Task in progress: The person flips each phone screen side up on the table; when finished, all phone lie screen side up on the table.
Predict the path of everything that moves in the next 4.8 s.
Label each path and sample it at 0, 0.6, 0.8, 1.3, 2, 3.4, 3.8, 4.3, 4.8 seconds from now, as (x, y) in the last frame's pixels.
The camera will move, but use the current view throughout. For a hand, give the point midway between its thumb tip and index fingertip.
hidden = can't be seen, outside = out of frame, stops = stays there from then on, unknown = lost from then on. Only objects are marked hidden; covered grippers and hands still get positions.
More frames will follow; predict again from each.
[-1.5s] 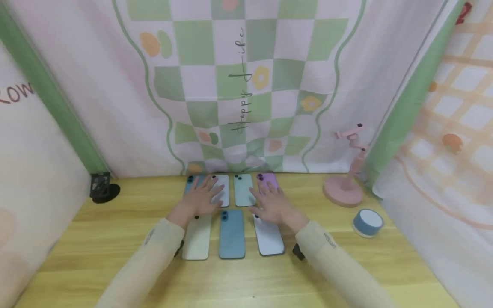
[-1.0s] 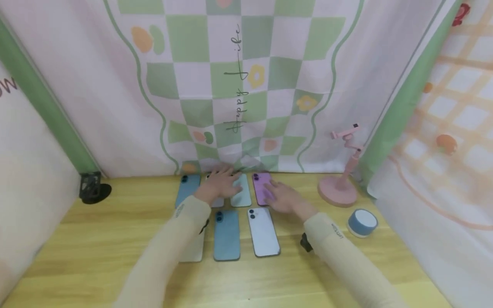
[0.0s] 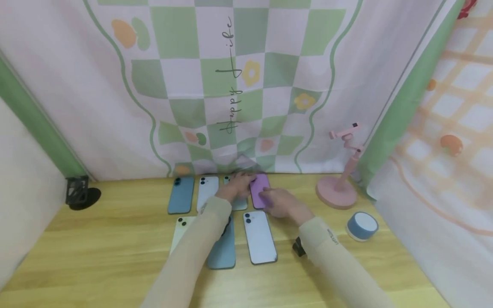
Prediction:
left hand: (264, 182) (262, 175) (263, 172) (260, 176) (261, 176) (273, 171) (274, 185) unknown
right hand: (271, 201) (270, 201) (271, 200) (273, 202) (283, 188) (286, 189) (288, 192) (288, 187) (285, 190)

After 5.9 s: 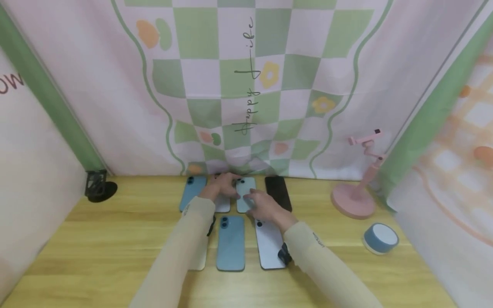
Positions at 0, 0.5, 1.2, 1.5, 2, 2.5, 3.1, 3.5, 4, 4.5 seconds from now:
left hand: (251, 186) (251, 185) (251, 176) (250, 178) (248, 179) (248, 178) (256, 174) (259, 174) (265, 176) (261, 184)

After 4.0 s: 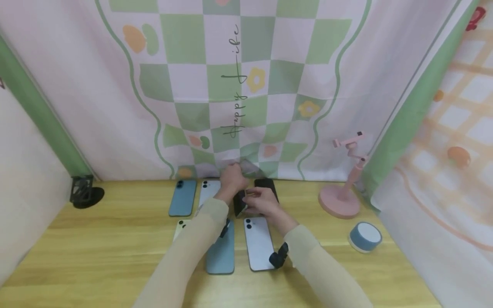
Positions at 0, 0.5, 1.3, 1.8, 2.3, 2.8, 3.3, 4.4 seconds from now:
mint green phone: (240, 200) (240, 195) (238, 196) (237, 195) (236, 191) stops
white phone: (209, 192) (209, 192) (209, 192) (209, 192) (209, 192) (195, 193) stops
left hand: (254, 179) (250, 186) (247, 192) (244, 189) (219, 187) (218, 188) (218, 188) (215, 179)
right hand: (256, 196) (261, 197) (257, 194) (253, 191) (226, 200) (219, 208) stops

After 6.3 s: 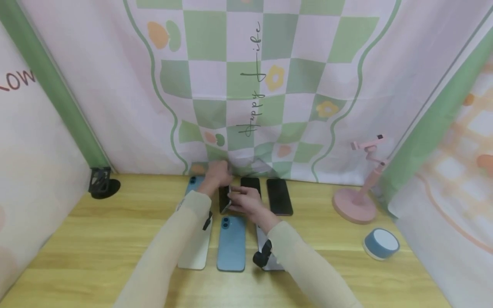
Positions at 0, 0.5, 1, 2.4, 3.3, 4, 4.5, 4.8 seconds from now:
left hand: (239, 176) (239, 179) (234, 190) (221, 185) (203, 184) (201, 180) (198, 175) (197, 176)
right hand: (240, 191) (245, 196) (244, 192) (225, 192) (203, 200) (204, 206) stops

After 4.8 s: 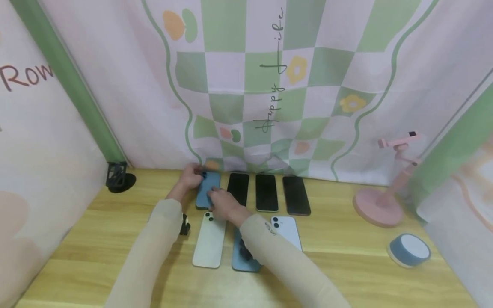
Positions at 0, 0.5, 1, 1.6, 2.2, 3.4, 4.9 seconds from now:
left hand: (211, 172) (213, 175) (210, 172) (224, 164) (228, 170) (218, 183) (219, 180)
right hand: (218, 201) (218, 202) (221, 190) (226, 187) (227, 189) (221, 190) (241, 196)

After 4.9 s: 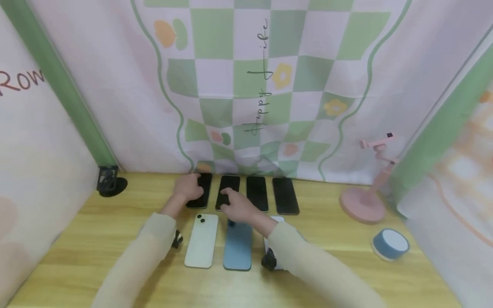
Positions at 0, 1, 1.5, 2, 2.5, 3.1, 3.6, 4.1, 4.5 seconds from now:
pale lavender-white phone: (275, 240) (278, 242) (278, 241) (278, 242) (276, 244) (277, 244) (272, 245) (268, 248) (274, 248)
left hand: (211, 182) (281, 231) (282, 233) (278, 223) (275, 220) (277, 223) (274, 220) (271, 218) (286, 219)
right hand: (232, 197) (285, 262) (286, 257) (284, 258) (281, 260) (281, 258) (289, 241) (292, 241) (292, 244)

